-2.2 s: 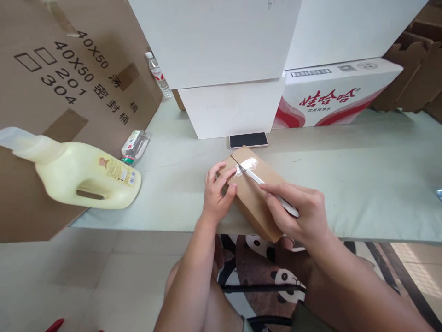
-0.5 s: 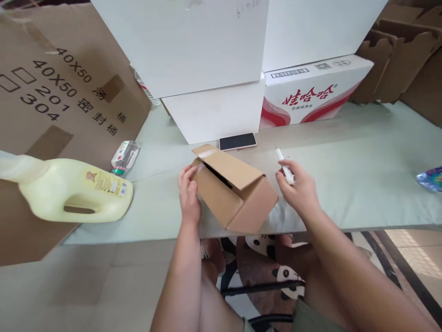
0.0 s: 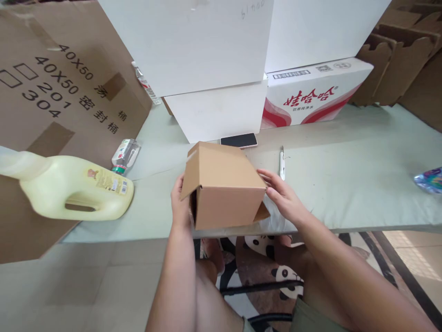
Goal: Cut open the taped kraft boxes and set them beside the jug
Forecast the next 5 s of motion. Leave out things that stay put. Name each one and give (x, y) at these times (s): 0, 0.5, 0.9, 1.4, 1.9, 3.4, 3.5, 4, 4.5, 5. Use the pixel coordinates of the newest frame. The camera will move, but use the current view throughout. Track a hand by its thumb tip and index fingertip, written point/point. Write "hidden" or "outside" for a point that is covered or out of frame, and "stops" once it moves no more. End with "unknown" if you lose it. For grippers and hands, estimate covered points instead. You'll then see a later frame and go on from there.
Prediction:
small taped kraft box: (224, 184) (231, 171) (230, 172) (230, 190) (212, 171) (419, 87) stops
small taped kraft box: (165, 110) (165, 110) (165, 110) (165, 110) (165, 110) (165, 110) (165, 110) (165, 110) (188, 137) (221, 175)
left hand: (196, 179)/(191, 172) (201, 180)/(196, 174) (198, 179)/(194, 172) (192, 183)/(190, 187) (176, 176)/(178, 176) (220, 186)/(223, 181) (218, 187)/(223, 181) (193, 189)/(201, 184) (162, 186)/(169, 184) (130, 196)/(133, 189)
right hand: (264, 188)/(256, 171) (257, 189)/(271, 161) (267, 179)/(265, 172) (287, 176)/(284, 173) (274, 173)/(272, 168) unknown

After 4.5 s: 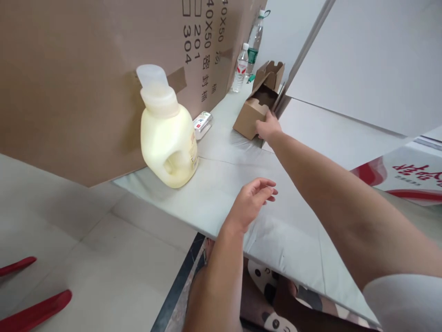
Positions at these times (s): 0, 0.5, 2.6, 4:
small taped kraft box: (276, 141) (306, 202) (343, 237) (355, 245)
left hand: (272, 188)/(275, 188) (247, 183)/(244, 174) (335, 236)/(321, 230) (317, 207)/(298, 195)

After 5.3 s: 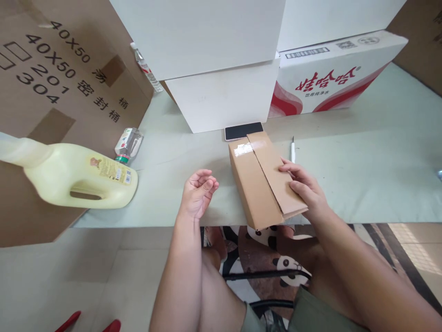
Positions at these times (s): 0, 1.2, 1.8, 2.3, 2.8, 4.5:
white utility knife: (293, 151) (293, 151) (291, 152) (291, 158) (270, 193) (319, 188)
small taped kraft box: (264, 180) (262, 183) (252, 201) (253, 200) (252, 203) (253, 197)
left hand: (214, 182)/(208, 174) (198, 166)/(203, 162) (217, 176)/(218, 164) (217, 176)/(219, 164) (222, 175)/(224, 163) (215, 173)/(215, 162)
right hand: (287, 180)/(278, 172) (284, 181)/(274, 174) (284, 174)/(287, 168) (293, 163)/(287, 156) (267, 202)/(253, 186) (308, 190)/(299, 179)

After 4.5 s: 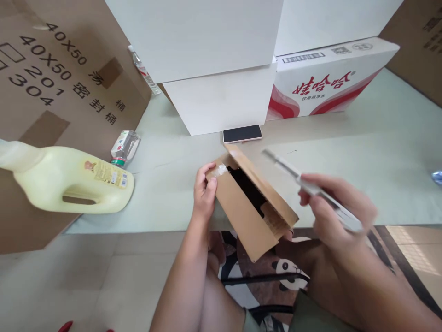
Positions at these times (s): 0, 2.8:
white utility knife: (318, 192) (288, 164)
small taped kraft box: (252, 201) (240, 176)
right hand: (307, 194)/(298, 183) (271, 198)/(283, 186)

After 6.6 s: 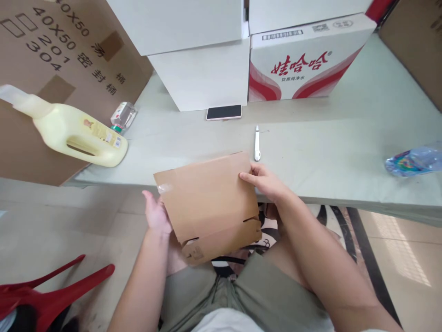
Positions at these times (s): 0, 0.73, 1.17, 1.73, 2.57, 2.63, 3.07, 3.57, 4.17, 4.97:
small taped kraft box: (209, 207) (227, 138) (197, 139) (377, 59) (275, 26) stops
left hand: (154, 186)/(180, 188) (185, 138)/(190, 140) (197, 140)/(200, 143) (194, 141)/(198, 145) (154, 142)/(160, 145) (150, 144)/(155, 146) (135, 149)/(133, 160) unknown
right hand: (237, 176)/(235, 174) (261, 155)/(260, 147) (265, 162)/(275, 162) (383, 99)/(392, 107) (229, 130)/(229, 126) (215, 132)/(215, 128) (148, 135)/(152, 138) (134, 158)/(140, 164) (165, 144)/(167, 154) (150, 120)/(152, 139)

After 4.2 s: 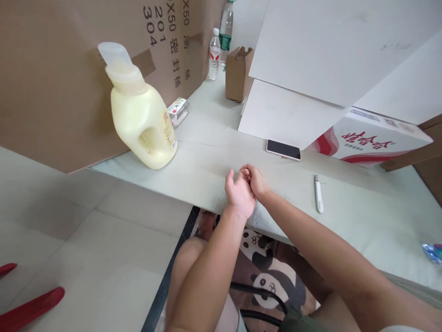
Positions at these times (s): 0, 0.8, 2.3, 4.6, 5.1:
left hand: (233, 169)/(246, 175) (277, 187)/(276, 183) (209, 153)/(212, 168) (220, 164)/(221, 184) (218, 157)/(221, 170)
right hand: (246, 164)/(241, 175) (279, 147)/(255, 161) (221, 118)/(219, 123) unknown

